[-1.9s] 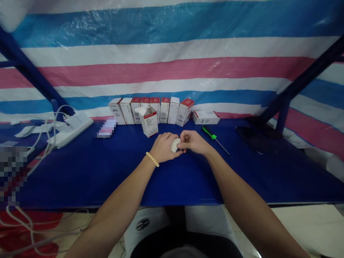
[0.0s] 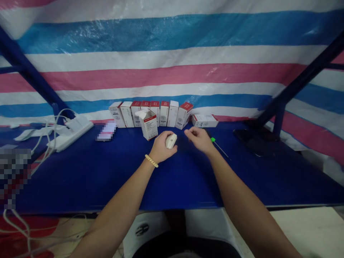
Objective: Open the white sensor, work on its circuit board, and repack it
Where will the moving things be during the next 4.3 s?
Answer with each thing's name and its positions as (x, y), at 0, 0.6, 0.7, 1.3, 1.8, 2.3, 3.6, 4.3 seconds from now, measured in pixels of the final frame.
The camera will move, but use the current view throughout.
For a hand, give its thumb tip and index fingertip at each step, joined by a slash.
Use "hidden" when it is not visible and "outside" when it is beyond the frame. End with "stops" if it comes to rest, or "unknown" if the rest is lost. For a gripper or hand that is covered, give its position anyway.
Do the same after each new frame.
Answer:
green and black screwdriver: (214, 141) (207, 134) (206, 129) (202, 127) stops
left hand: (176, 146)/(175, 136) (172, 145)/(167, 126) (173, 144)/(168, 126) (176, 144)/(169, 132) (176, 145)/(170, 132) (176, 147)/(172, 133) (178, 146)/(176, 136) (179, 148)/(176, 138)
right hand: (185, 132)/(189, 137) (203, 128)/(204, 130) (205, 122)/(208, 122) (205, 119)/(219, 115) (203, 119)/(217, 114) (204, 119)/(218, 114) (204, 119)/(218, 115) (205, 120)/(218, 117)

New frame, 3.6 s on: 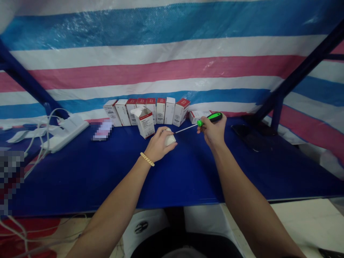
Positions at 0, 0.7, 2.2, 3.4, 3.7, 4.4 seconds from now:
white plastic sensor: (170, 140) (170, 141) (169, 141) (170, 141) (170, 143) (167, 147)
left hand: (175, 143)/(172, 133) (176, 145)/(173, 135) (176, 146)/(171, 133) (176, 146)/(172, 133) (176, 147)/(174, 134) (175, 152)/(173, 139)

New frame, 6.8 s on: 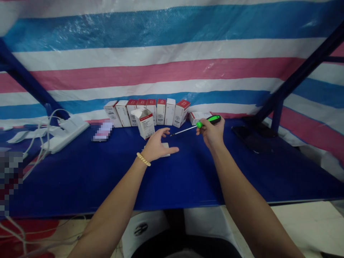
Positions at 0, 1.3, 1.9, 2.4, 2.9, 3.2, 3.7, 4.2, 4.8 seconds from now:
white plastic sensor: (165, 148) (166, 145) (166, 144) (164, 143) (162, 143) stops
green and black screwdriver: (198, 125) (197, 128) (195, 127) (192, 131) (191, 133) (190, 133) stops
left hand: (177, 149)/(171, 130) (168, 153)/(167, 140) (169, 151)/(166, 139) (166, 149)/(163, 137) (164, 149)/(161, 137) stops
right hand: (200, 119)/(214, 115) (199, 120)/(214, 114) (200, 119)/(211, 112) (204, 117)/(208, 123) (205, 118)/(209, 129) (209, 118)/(204, 123) (206, 119)/(202, 130) (205, 121)/(201, 129) (202, 123)/(200, 128)

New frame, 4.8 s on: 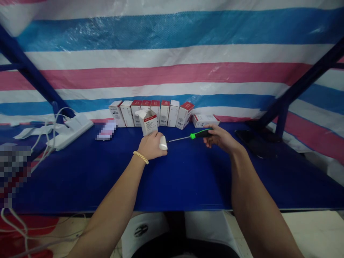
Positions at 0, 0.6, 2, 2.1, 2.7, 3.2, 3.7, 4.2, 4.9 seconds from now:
white plastic sensor: (163, 143) (163, 144) (164, 142) (165, 141) (168, 142) (169, 148) (169, 144) (175, 142) (189, 137)
green and black screwdriver: (192, 136) (192, 136) (194, 132) (203, 130) (208, 130) (204, 135) (214, 140) stops
left hand: (165, 150)/(163, 138) (165, 150)/(163, 138) (168, 149)/(164, 136) (170, 148)/(166, 133) (175, 151)/(172, 131) (171, 159)/(169, 138) (170, 149)/(164, 133) (178, 150)/(171, 128) (154, 131)/(141, 119)
right hand: (206, 126)/(204, 131) (204, 126)/(208, 136) (211, 119)/(210, 127) (221, 116)/(216, 123) (219, 124)/(218, 126) (206, 139)/(212, 135) (179, 150)/(178, 136) (174, 156)/(173, 138) (191, 140)/(187, 121)

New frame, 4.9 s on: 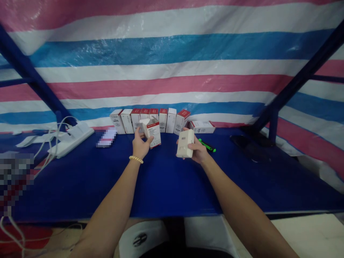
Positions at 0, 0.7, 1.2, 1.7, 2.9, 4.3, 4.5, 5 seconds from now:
white plastic sensor: (185, 143) (187, 144) (186, 140) (189, 139) (180, 135) hidden hidden hidden
red and white cardboard box: (151, 133) (165, 135) (166, 136) (168, 136) (171, 138) (173, 147) (174, 148) (170, 151)
left hand: (153, 137)/(141, 126) (160, 146)/(166, 131) (161, 147)/(166, 135) (164, 145)/(163, 139) (170, 148)/(168, 136) (175, 152)/(169, 136) (174, 150)/(168, 137) (168, 152)/(162, 129)
right hand: (188, 146)/(184, 128) (187, 144)/(185, 129) (186, 140)/(191, 123) (192, 136)/(189, 128) (178, 139)/(184, 128) (178, 139)/(178, 135) (179, 138)/(177, 134) (188, 141)/(186, 135)

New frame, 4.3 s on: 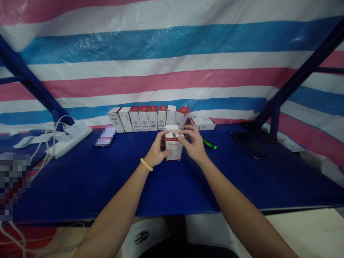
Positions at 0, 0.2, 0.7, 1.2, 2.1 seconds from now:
red and white cardboard box: (173, 145) (173, 146) (170, 149) (159, 142) (161, 144)
left hand: (174, 150)/(168, 133) (173, 148)/(168, 134) (168, 150)/(161, 127) (157, 142)/(153, 129) (158, 132)/(156, 128)
right hand: (178, 137)/(178, 133) (179, 136)/(177, 132) (188, 139)/(186, 132) (212, 121)/(205, 125) (167, 152)/(166, 133)

